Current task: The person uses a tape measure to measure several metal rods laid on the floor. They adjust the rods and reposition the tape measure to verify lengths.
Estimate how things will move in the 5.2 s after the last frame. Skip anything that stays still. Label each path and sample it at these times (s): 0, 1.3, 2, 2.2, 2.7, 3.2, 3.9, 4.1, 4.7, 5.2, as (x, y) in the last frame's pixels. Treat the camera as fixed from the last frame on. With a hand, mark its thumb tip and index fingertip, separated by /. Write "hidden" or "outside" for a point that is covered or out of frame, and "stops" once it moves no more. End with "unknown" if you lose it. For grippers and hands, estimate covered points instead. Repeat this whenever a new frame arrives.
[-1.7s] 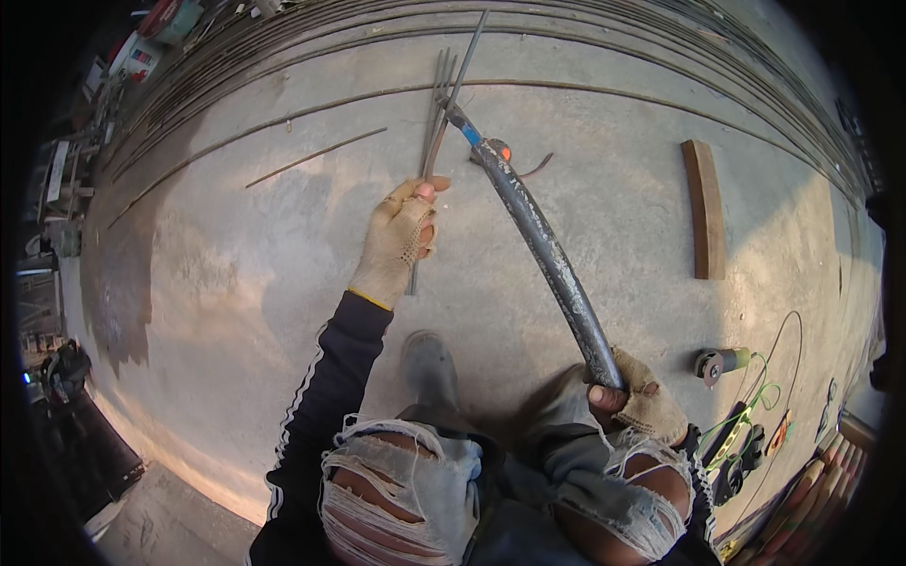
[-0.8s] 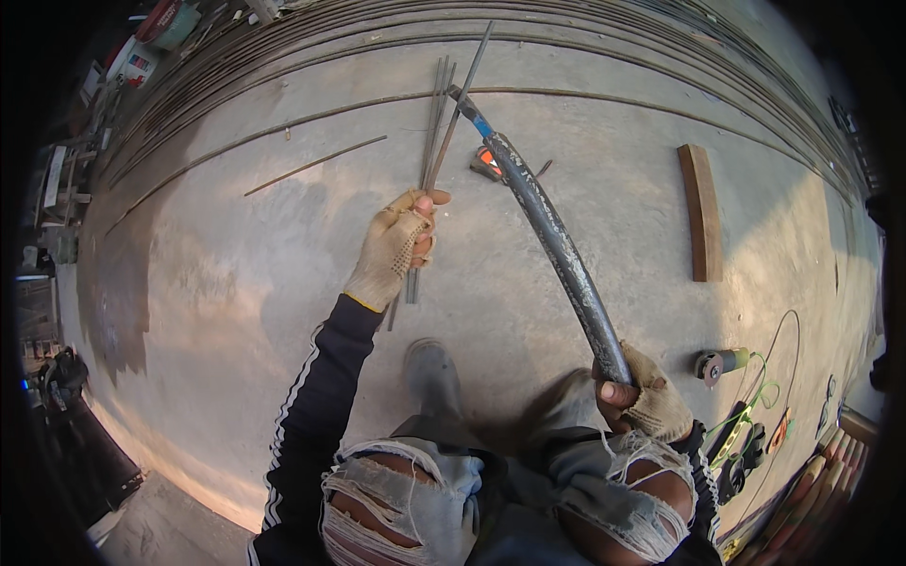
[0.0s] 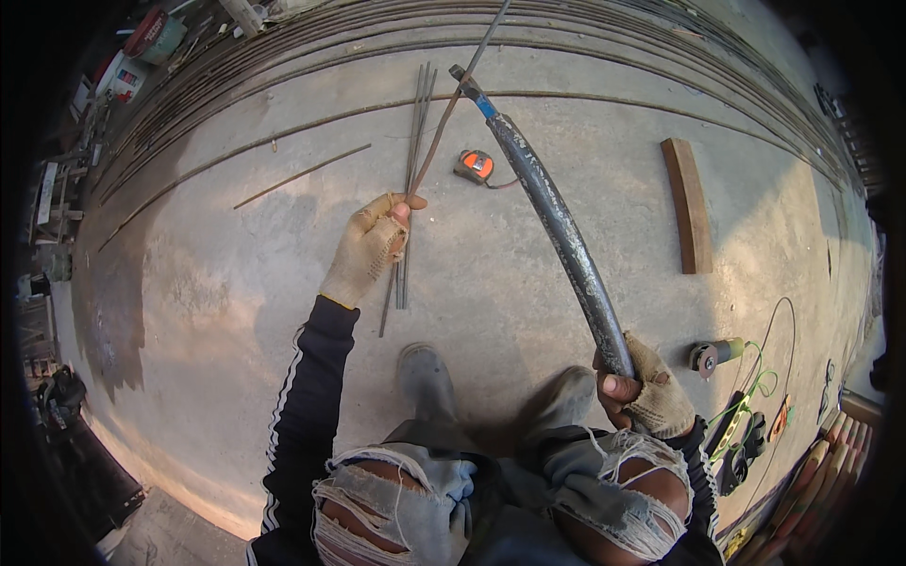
metal bending tool with pipe handle: (558, 221) (557, 235) (548, 232) (549, 234) (544, 235) (541, 235) (531, 247) (529, 246) stops
short steel rod: (443, 123) (451, 120) (447, 83) (448, 84) (443, 98) (438, 98) (420, 125) (416, 124) (408, 122) (406, 123)
left hand: (405, 204)/(421, 211) (412, 213)/(424, 218) (412, 157)/(419, 158) (414, 161)/(420, 162) (406, 172)/(410, 166) (412, 166)/(421, 167) (388, 183)/(414, 189) (387, 185)/(415, 186) (384, 178)/(410, 183) (382, 169)/(409, 175)
right hand: (598, 382)/(603, 362) (606, 377)/(596, 374) (597, 385)/(592, 369) (596, 387)/(593, 372) (599, 384)/(594, 370) (599, 384)/(593, 371) (598, 384)/(591, 380) (599, 387)/(588, 378) stops

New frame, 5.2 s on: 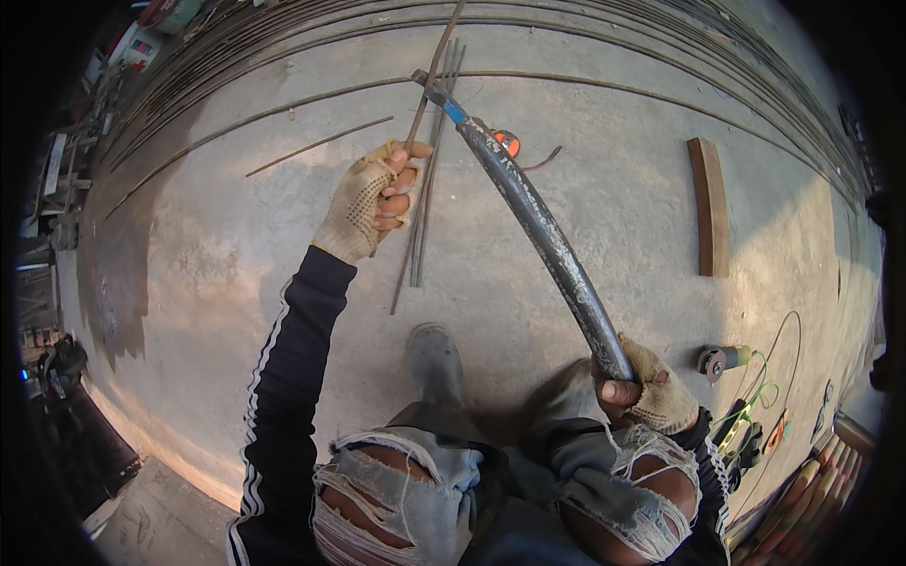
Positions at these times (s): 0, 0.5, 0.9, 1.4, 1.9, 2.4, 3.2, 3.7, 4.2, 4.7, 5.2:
metal bending tool with pipe handle: (539, 231) (543, 226) (547, 219) (548, 219) (546, 220) (549, 222) (552, 212) (558, 209) (558, 208) (556, 208) (565, 200)
short steel rod: (425, 99) (429, 95) (431, 86) (431, 88) (429, 84) (438, 71) (448, 61) stops
left hand: (396, 144)/(424, 152) (404, 144)/(426, 149) (401, 132)/(429, 140) (400, 132)/(429, 140) (408, 136)/(426, 141) (417, 135)/(434, 141) (408, 153)/(411, 142) (405, 167)/(414, 158) (405, 165)/(403, 152) (417, 170)/(415, 155) (403, 157)/(400, 143)
right hand: (603, 390)/(599, 371) (601, 383)/(599, 372) (611, 381)/(605, 366) (608, 377)/(604, 364) (605, 373)/(600, 365) (603, 372)/(602, 365) (603, 372)/(601, 354) (603, 374)/(604, 356) (603, 373)/(600, 353) stops

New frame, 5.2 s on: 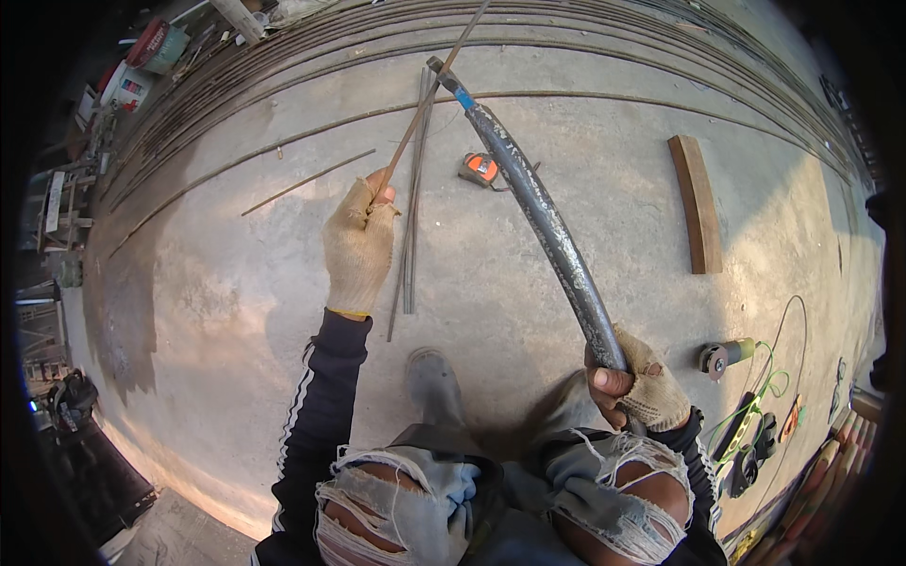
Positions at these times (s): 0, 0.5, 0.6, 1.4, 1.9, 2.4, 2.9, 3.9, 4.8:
metal bending tool with pipe handle: (544, 218) (539, 221) (540, 222) (532, 232) (538, 229) (539, 230) (534, 228) (534, 236) (521, 262)
short steel rod: (428, 99) (423, 104) (424, 104) (414, 100) (423, 91) (427, 91) (433, 78) (431, 88) (410, 114)
left hand: (389, 190)/(385, 177) (400, 191)/(396, 176) (404, 191)/(401, 177) (400, 206)/(399, 192) (396, 194)/(405, 184) (398, 194)/(403, 183) (403, 198)/(412, 191) (397, 197)/(406, 191) (387, 228)/(398, 220)
right hand: (595, 373)/(593, 363) (593, 375)/(591, 366) (593, 375)/(591, 367) (590, 387)/(589, 375) (591, 385)/(589, 370) (587, 389)/(590, 369) (588, 390)/(590, 375) (587, 389)/(587, 377) (576, 398)/(585, 378)

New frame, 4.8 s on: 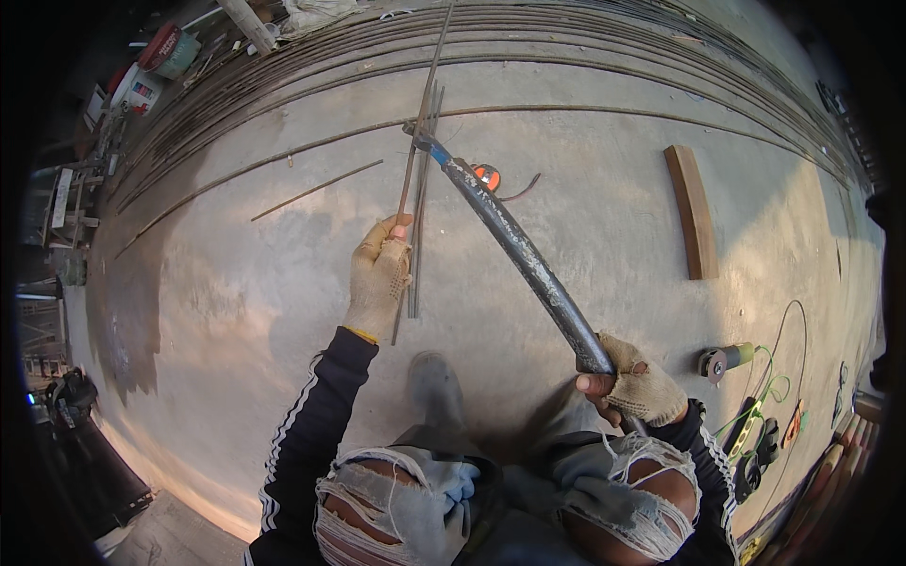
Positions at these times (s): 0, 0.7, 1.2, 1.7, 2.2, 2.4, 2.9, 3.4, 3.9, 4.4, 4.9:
metal bending tool with pipe handle: (522, 256) (540, 318) (545, 325) (554, 325) (544, 290) (534, 282) (535, 282) (542, 284) (537, 286) stops
short steel rod: (420, 122) (391, 247) (390, 252) (370, 248) (386, 193) (399, 191) (420, 196) (426, 215) (419, 224) stops
left hand: (398, 226)/(409, 220) (331, 268)/(332, 260) (391, 238)/(396, 251) (371, 244)/(372, 246) (387, 240)/(396, 235) (398, 238)/(403, 231) (412, 239)/(411, 229) (422, 246)/(429, 228) (408, 257)/(426, 236) (412, 262)/(426, 242) (413, 262)/(428, 243)
right hand: (577, 384)/(586, 369) (587, 411)/(588, 392) (572, 416)/(581, 404) (581, 415)/(596, 407) (585, 386)/(596, 381) (582, 380)/(589, 372) (586, 380)/(590, 377) (600, 386)/(598, 387) (600, 394)/(597, 396) (601, 397)/(596, 397) (597, 401)/(592, 394)

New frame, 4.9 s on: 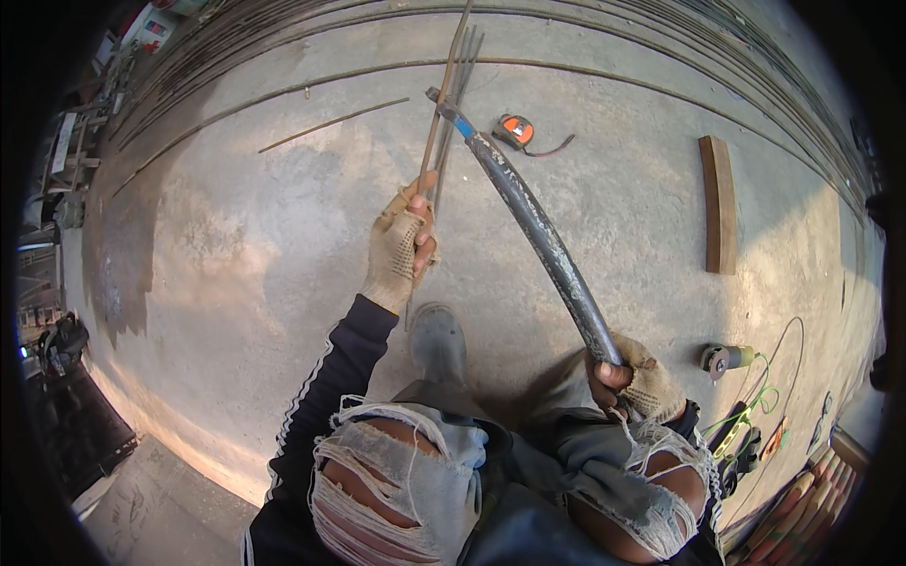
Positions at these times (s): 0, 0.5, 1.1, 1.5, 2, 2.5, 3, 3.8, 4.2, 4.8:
metal bending tool with pipe handle: (542, 238) (543, 241) (540, 236) (541, 230) (535, 226) (544, 222) (550, 218) (548, 223) stops
short steel rod: (426, 161) (420, 157) (416, 158) (418, 158) (421, 145) (432, 129) (429, 141) (420, 152) stops
left hand: (413, 195)/(430, 178) (398, 190)/(426, 178) (392, 185)/(425, 171) (395, 185)/(429, 170) (402, 188)/(431, 176) (418, 147)/(434, 132) (408, 167)/(424, 150) (398, 180)/(418, 161) (407, 188)/(415, 167) (411, 193)/(422, 170)

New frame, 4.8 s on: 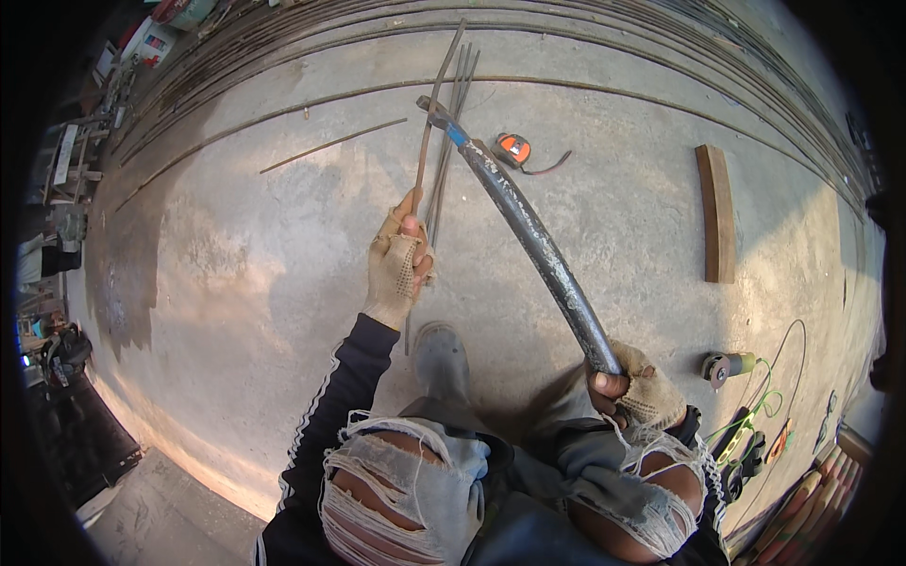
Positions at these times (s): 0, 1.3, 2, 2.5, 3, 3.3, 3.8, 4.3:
metal bending tool with pipe handle: (539, 243) (568, 229) (573, 222) (571, 224) (562, 221) (573, 223) (575, 215) (571, 215)
short steel rod: (420, 180) (428, 155) (430, 150) (428, 148) (431, 148) (434, 144) (439, 141) (446, 137)
left hand: (410, 218)/(421, 193) (421, 181)/(431, 170) (414, 188)/(425, 174) (412, 186)/(421, 170) (418, 186)/(426, 176) (420, 180)/(423, 167) (425, 177)/(430, 168) (436, 181)/(440, 170)
right hand: (594, 381)/(591, 373) (615, 373)/(608, 368) (620, 372)/(613, 367) (616, 374)/(610, 368) (614, 371)/(604, 367) (615, 370)/(608, 366) (615, 366)/(606, 364) (613, 363)/(605, 359)

